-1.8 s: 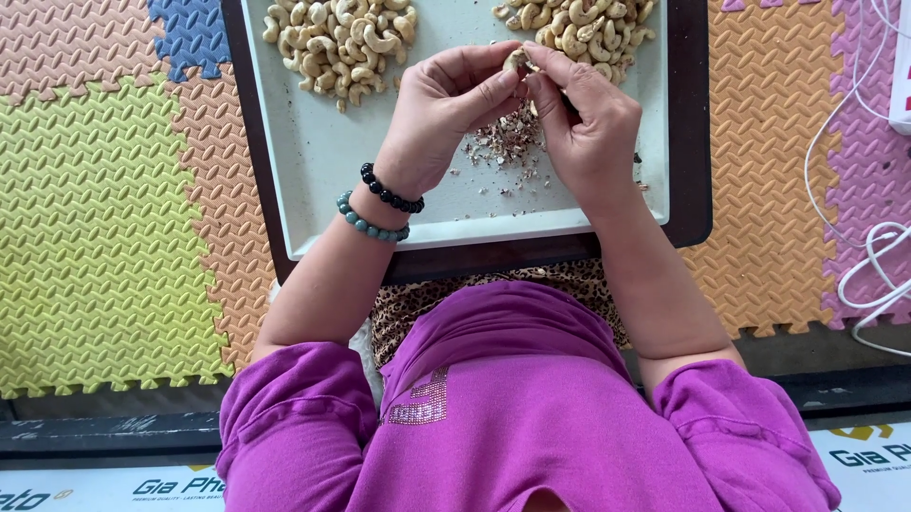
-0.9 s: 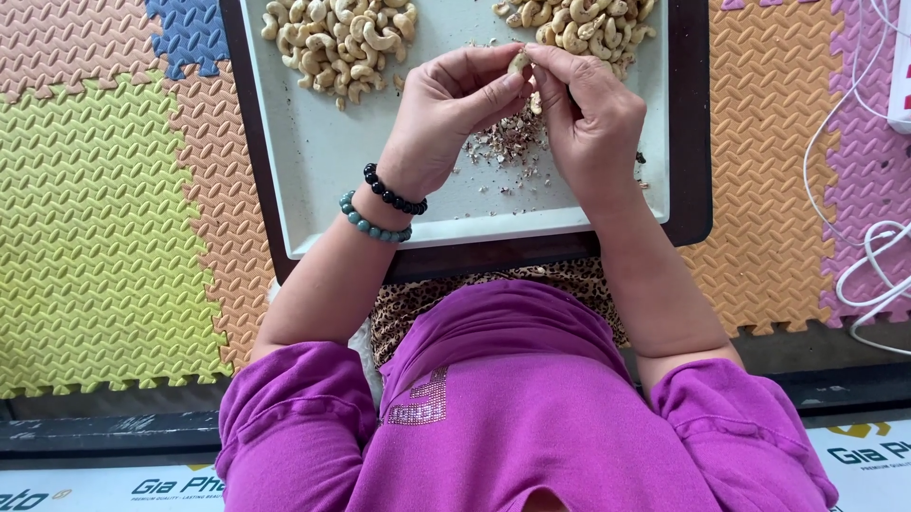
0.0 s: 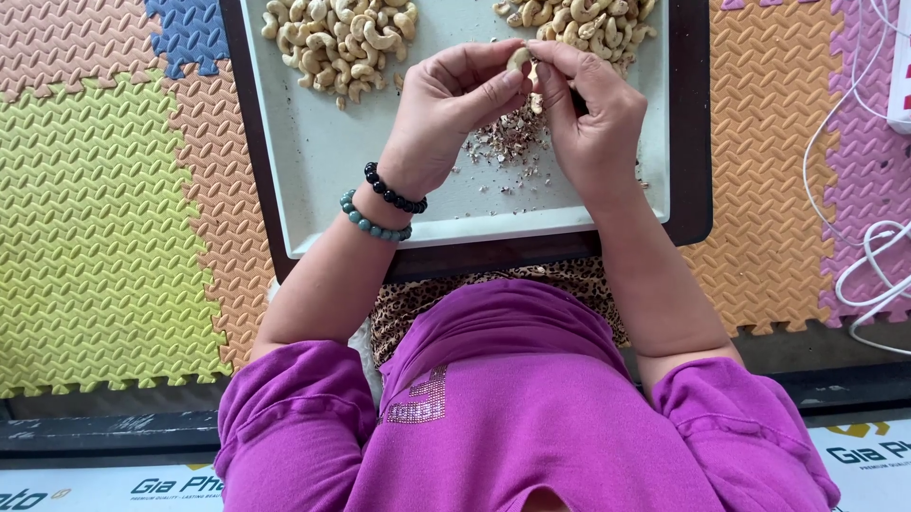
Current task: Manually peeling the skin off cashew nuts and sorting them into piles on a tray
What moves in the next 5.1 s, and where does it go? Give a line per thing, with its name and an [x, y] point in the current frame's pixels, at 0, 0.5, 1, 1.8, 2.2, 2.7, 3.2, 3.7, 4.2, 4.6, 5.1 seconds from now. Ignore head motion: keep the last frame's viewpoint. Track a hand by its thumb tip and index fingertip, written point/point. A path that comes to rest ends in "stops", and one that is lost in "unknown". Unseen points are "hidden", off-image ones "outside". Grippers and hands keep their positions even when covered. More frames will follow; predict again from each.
left hand: [511, 84]/[516, 47] [517, 88]/[517, 50] [509, 79]/[516, 50] [511, 75]/[515, 19] [510, 77]/[509, 25] [511, 80]/[513, 30] [511, 80]/[516, 32] [509, 79]/[521, 35] [509, 76]/[518, 35] [503, 72]/[516, 31] [497, 69]/[517, 34]
right hand: [537, 66]/[534, 42] [528, 75]/[524, 49] [525, 73]/[524, 51] [533, 76]/[539, 35] [527, 83]/[524, 50] [523, 82]/[523, 52] [534, 76]/[534, 46] [536, 70]/[534, 46] [531, 75]/[528, 51] stops

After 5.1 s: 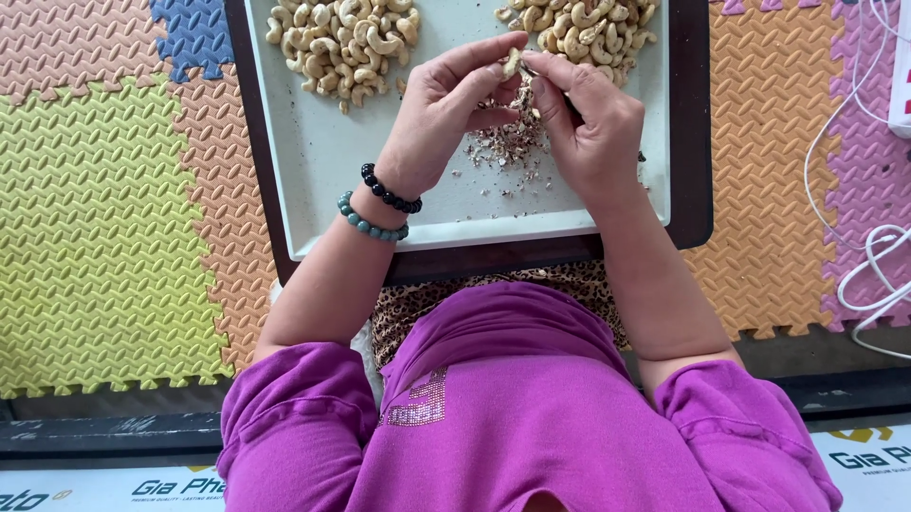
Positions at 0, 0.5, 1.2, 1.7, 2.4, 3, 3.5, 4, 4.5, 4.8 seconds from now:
small black-handled peeling knife: [572, 110] [568, 104] [564, 107] [574, 105] [574, 106] [565, 110] [575, 106] [576, 108] [594, 106] [597, 105]
left hand: [498, 73]/[518, 39] [501, 73]/[517, 44] [502, 71]/[505, 34] [507, 77]/[507, 39] [507, 76]/[516, 44] [518, 96]/[515, 45] [511, 82]/[512, 40] [495, 66]/[507, 32] [362, 9]/[362, 29] [453, 6]/[461, 2]
right hand: [534, 82]/[530, 54] [536, 79]/[530, 53] [531, 81]/[527, 49] [541, 71]/[539, 46] [536, 70]/[534, 50] [533, 77]/[529, 55] [536, 75]/[535, 50] [538, 77]/[538, 45] [557, 68]/[555, 42] [561, 66]/[560, 38]

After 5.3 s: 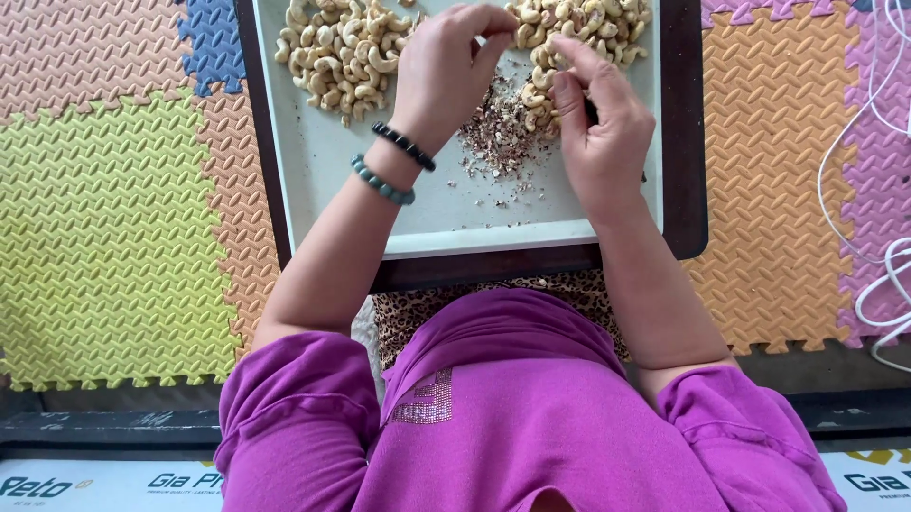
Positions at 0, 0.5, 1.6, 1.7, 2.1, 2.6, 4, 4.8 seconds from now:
small black-handled peeling knife: [589, 110] [570, 116] [571, 116] [572, 117] [581, 113] [576, 119] stops
left hand: [506, 40]/[515, 28] [511, 77]/[516, 62] [514, 82]/[515, 56] [513, 84]/[515, 60] [506, 72]/[510, 50] [519, 92]/[519, 57] stops
right hand: [552, 78]/[562, 42] [532, 92]/[526, 60] [533, 92]/[526, 65] [532, 94]/[525, 67] [540, 86]/[546, 46] [531, 95]/[532, 65] [540, 85]/[532, 62] [534, 86]/[531, 65]

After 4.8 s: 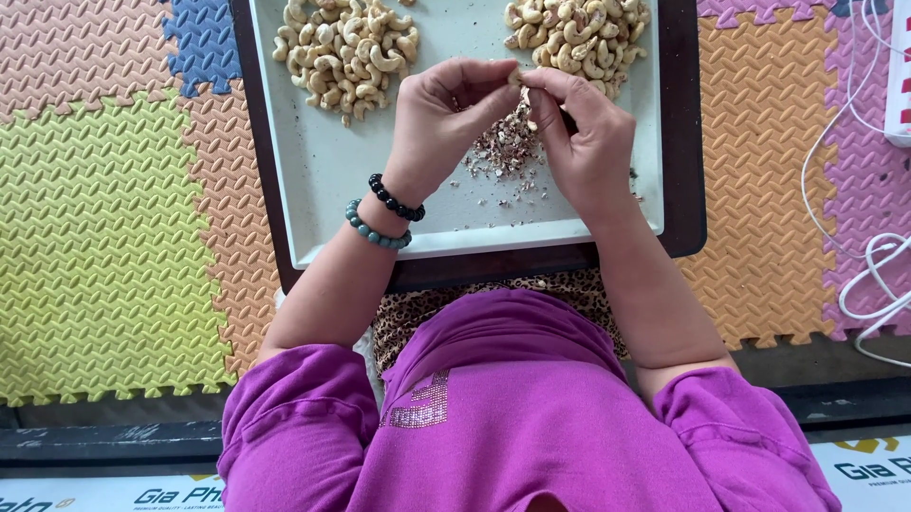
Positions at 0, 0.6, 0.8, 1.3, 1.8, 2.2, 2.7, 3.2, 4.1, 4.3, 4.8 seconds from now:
small black-handled peeling knife: [568, 121] [566, 122] [564, 120] [569, 120] [559, 124] [566, 121] [565, 121] [565, 124] [587, 118] [598, 106] [601, 107]
left hand: [514, 100]/[513, 68] [505, 83]/[514, 74] [505, 81]/[516, 76] [508, 87]/[520, 88] [502, 78]/[512, 88] [506, 85]/[515, 85] [507, 90]/[515, 87] [507, 87]/[513, 87] [412, 46]/[414, 37] [456, 19]/[462, 26] [507, 46]/[517, 37]
right hand: [530, 94]/[527, 74] [529, 98]/[532, 63] [530, 95]/[527, 67] [530, 92]/[530, 70] [526, 94]/[524, 73] [524, 95]/[527, 72] [526, 93]/[523, 73] [527, 96]/[523, 71] [550, 82]/[550, 62] [569, 74]/[570, 50] [570, 76]/[578, 48]

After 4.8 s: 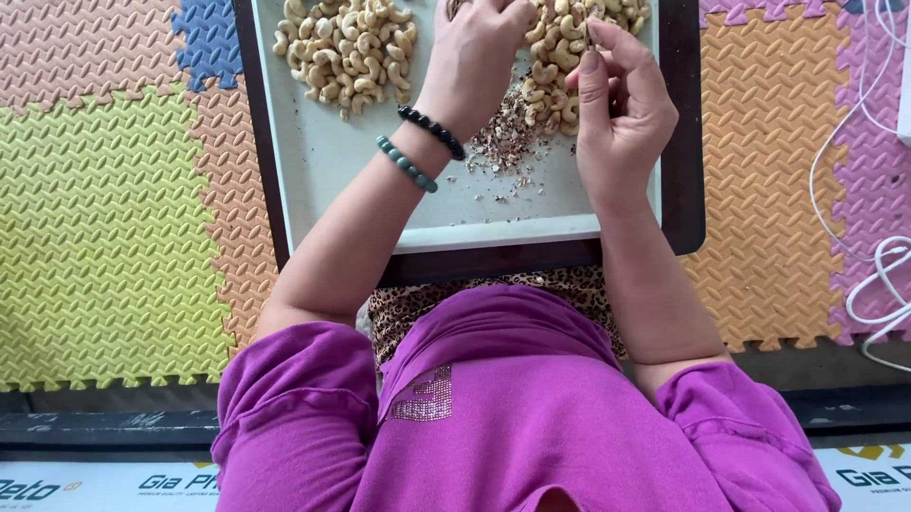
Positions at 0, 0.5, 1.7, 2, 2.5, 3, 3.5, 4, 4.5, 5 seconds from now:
small black-handled peeling knife: [611, 94] [573, 115] [570, 114] [572, 113] [563, 109] [567, 109] [560, 107] [559, 109] [561, 104] [572, 103]
left hand: [516, 32]/[526, 22] [505, 80]/[513, 50] [511, 81]/[520, 39] [514, 82]/[521, 39] [513, 89]/[521, 52] [513, 85]/[516, 44] [514, 90]/[517, 52] [516, 89]/[517, 50] [514, 88]/[513, 46] [508, 79]/[510, 39]
right hand: [580, 62]/[589, 32] [528, 92]/[533, 55] [527, 95]/[537, 52] [527, 91]/[539, 51] [530, 83]/[534, 56] [525, 89]/[531, 49] [527, 76]/[527, 52] [527, 80]/[526, 52] [525, 81]/[526, 51] [534, 73]/[530, 47]

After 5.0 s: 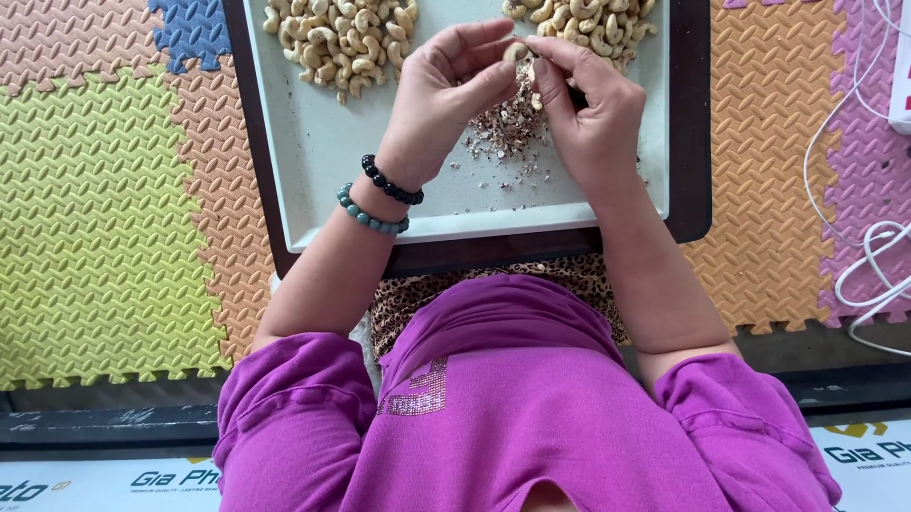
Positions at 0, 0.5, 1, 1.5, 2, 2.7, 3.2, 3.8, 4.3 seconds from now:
left hand: [508, 72]/[510, 30] [506, 63]/[513, 24] [512, 71]/[519, 23] [510, 74]/[522, 36] [510, 73]/[518, 30] [512, 78]/[519, 40] [510, 74]/[517, 52] [515, 80]/[516, 39] [515, 80]/[516, 41]
right hand: [535, 66]/[531, 39] [524, 78]/[524, 53] [524, 80]/[527, 51] [525, 74]/[533, 44] [536, 67]/[538, 40] [520, 83]/[534, 43] [533, 68]/[529, 39] [523, 83]/[535, 42] [525, 75]/[531, 39]

